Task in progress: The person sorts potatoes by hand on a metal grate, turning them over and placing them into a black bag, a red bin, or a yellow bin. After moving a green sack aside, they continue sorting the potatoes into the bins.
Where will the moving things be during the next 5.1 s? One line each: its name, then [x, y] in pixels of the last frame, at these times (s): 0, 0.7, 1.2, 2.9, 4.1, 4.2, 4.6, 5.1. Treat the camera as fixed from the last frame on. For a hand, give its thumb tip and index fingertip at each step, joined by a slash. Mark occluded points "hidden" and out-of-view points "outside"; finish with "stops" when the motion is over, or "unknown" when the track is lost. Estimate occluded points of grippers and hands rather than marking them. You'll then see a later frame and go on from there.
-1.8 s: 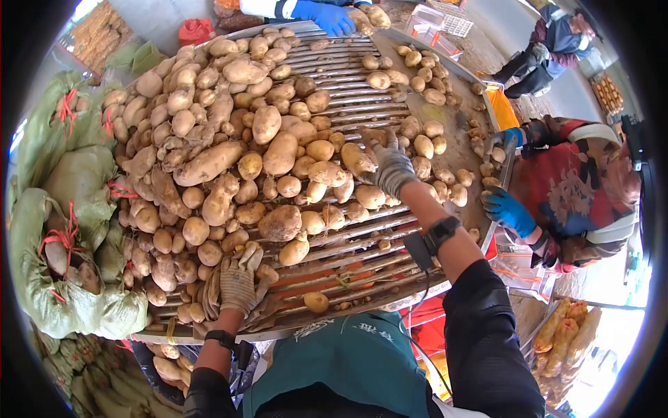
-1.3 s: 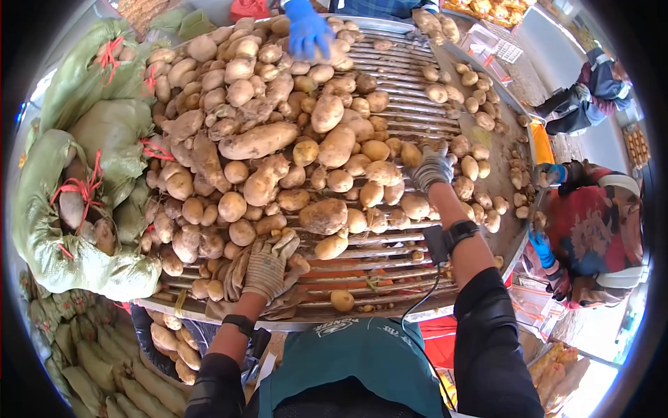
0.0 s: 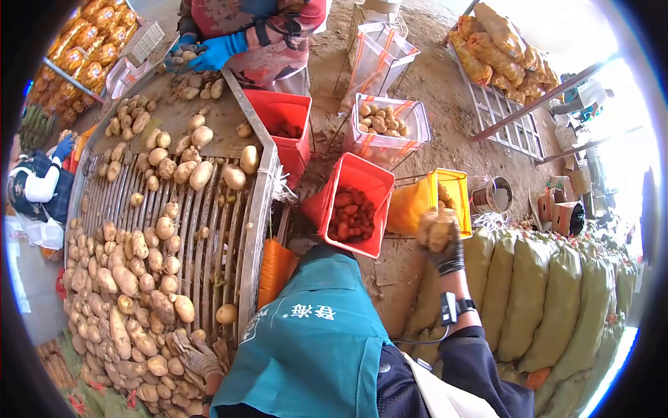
rough brown potato: [162, 306] [162, 306] [159, 317] [459, 219] hidden hidden hidden hidden
large smooth oval potato: [125, 280] [125, 280] [125, 280] [125, 280] [125, 280] [125, 280] [128, 282] [162, 244]
right hand: [454, 219]/[435, 212] [272, 187]/[267, 177] [168, 323]/[145, 321] [459, 202]/[459, 202] [142, 263]/[139, 254] [124, 278]/[112, 273] [128, 276]/[118, 281] [168, 259]/[148, 237]

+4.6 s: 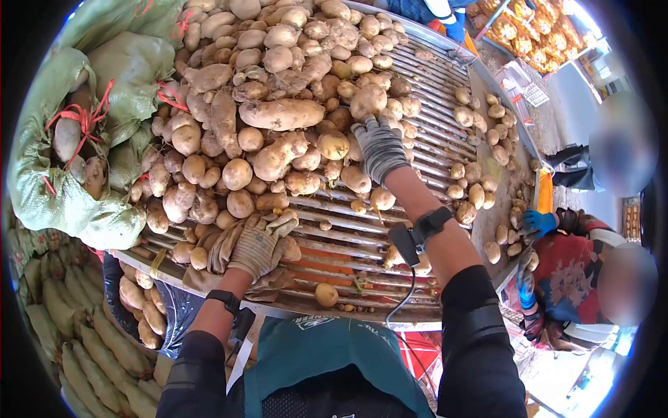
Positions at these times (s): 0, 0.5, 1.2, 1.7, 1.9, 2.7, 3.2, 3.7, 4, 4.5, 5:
large smooth oval potato: [357, 144] [415, 234] [302, 328] [270, 321] [265, 316] [275, 343] [294, 356] [304, 357] [328, 336] [368, 319] [241, 331]
left hand: [283, 243]/[288, 223] [284, 243]/[288, 222] [304, 352]/[337, 293] [256, 344]/[313, 292] [245, 324]/[316, 288] [254, 313]/[317, 314] [302, 346]/[332, 353] [305, 343]/[341, 351] [337, 314]/[366, 319] [310, 305]/[330, 289] [212, 322]/[251, 307]
right hand: [369, 152]/[361, 129] [402, 248]/[426, 219] [326, 333]/[330, 314] [293, 322]/[294, 316] [337, 303]/[337, 303] [311, 368]/[315, 350] [328, 365]/[331, 342] [344, 354]/[339, 341] [390, 311]/[362, 298] [421, 310]/[383, 297] [386, 318]/[355, 292]

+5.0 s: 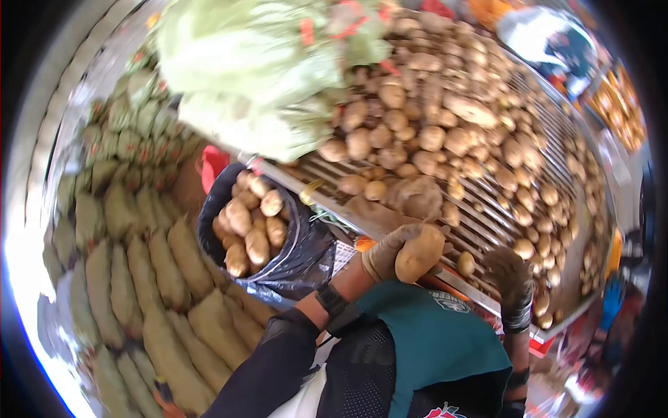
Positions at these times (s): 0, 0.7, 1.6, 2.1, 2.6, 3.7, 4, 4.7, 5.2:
large smooth oval potato: [419, 253] [239, 204] [244, 198] [247, 195] [264, 197] [273, 204] [271, 201] [272, 202] [258, 199]
left hand: [413, 224]/[442, 229] [241, 199]/[230, 196] [251, 191]/[246, 182] [257, 194]/[245, 182] [279, 205]/[266, 180] [274, 218]/[272, 192] [269, 206]/[268, 185] [280, 193]/[257, 187] [247, 193]/[256, 192]
right hand: [531, 268]/[504, 253] [490, 282]/[493, 272] [488, 285]/[495, 278] [486, 282]/[493, 277] [491, 285]/[494, 279] stops

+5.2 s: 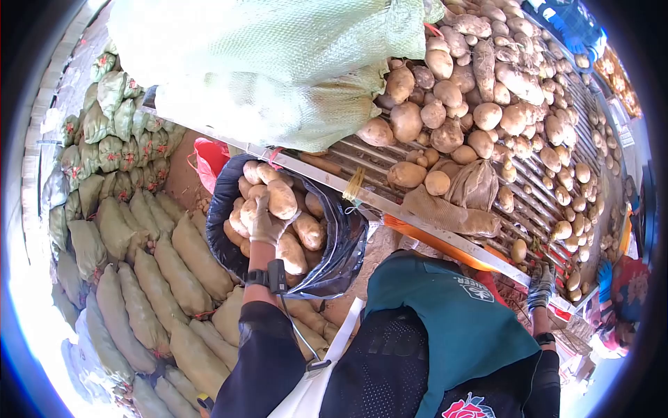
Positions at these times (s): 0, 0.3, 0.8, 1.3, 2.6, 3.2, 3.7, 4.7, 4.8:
large smooth oval potato: [281, 199] [270, 193] [292, 192] stops
left hand: [265, 193]/[273, 188] [262, 199]/[265, 192] [287, 187]/[266, 179] [269, 181]/[232, 152] unknown

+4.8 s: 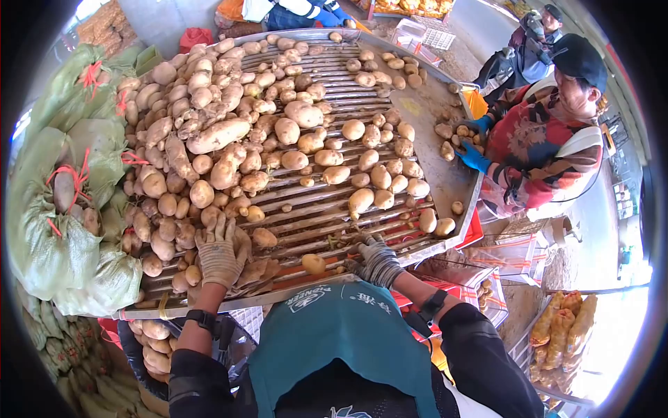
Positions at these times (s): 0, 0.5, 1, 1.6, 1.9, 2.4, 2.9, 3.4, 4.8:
yellow potato with a knob: [360, 202] [360, 202] [352, 203] [405, 250] [413, 256] [387, 233] [372, 219] [357, 202] [357, 202]
right hand: [351, 263]/[355, 252] [361, 239]/[358, 230] [348, 204]/[343, 198] [412, 223]/[395, 233] [417, 229]/[404, 238] [387, 205]/[383, 213] [370, 191]/[373, 191] [386, 170]/[381, 161] [449, 307]/[449, 304]

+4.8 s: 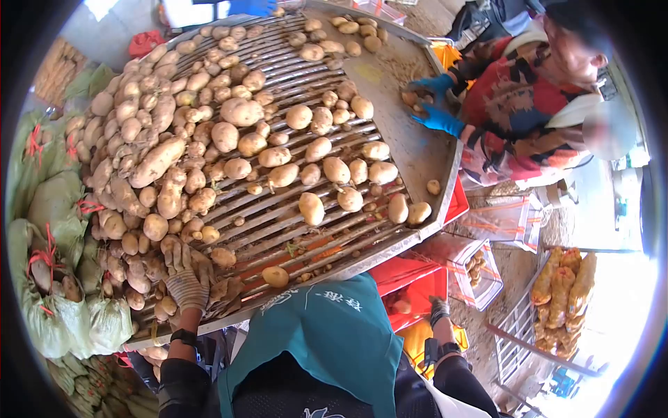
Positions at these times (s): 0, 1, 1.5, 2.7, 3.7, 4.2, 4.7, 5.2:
small scabby potato: [322, 120] [350, 141] [423, 305] hidden hidden hidden hidden hidden
small round pale potato: [350, 199] [350, 199] [350, 199] [331, 212] hidden hidden hidden hidden
right hand: [436, 288]/[437, 284] [341, 131]/[341, 126] [421, 293]/[420, 292] [327, 221]/[329, 207] [427, 290]/[429, 283] [258, 224]/[247, 199] [219, 157]/[214, 130] [302, 121]/[309, 103]

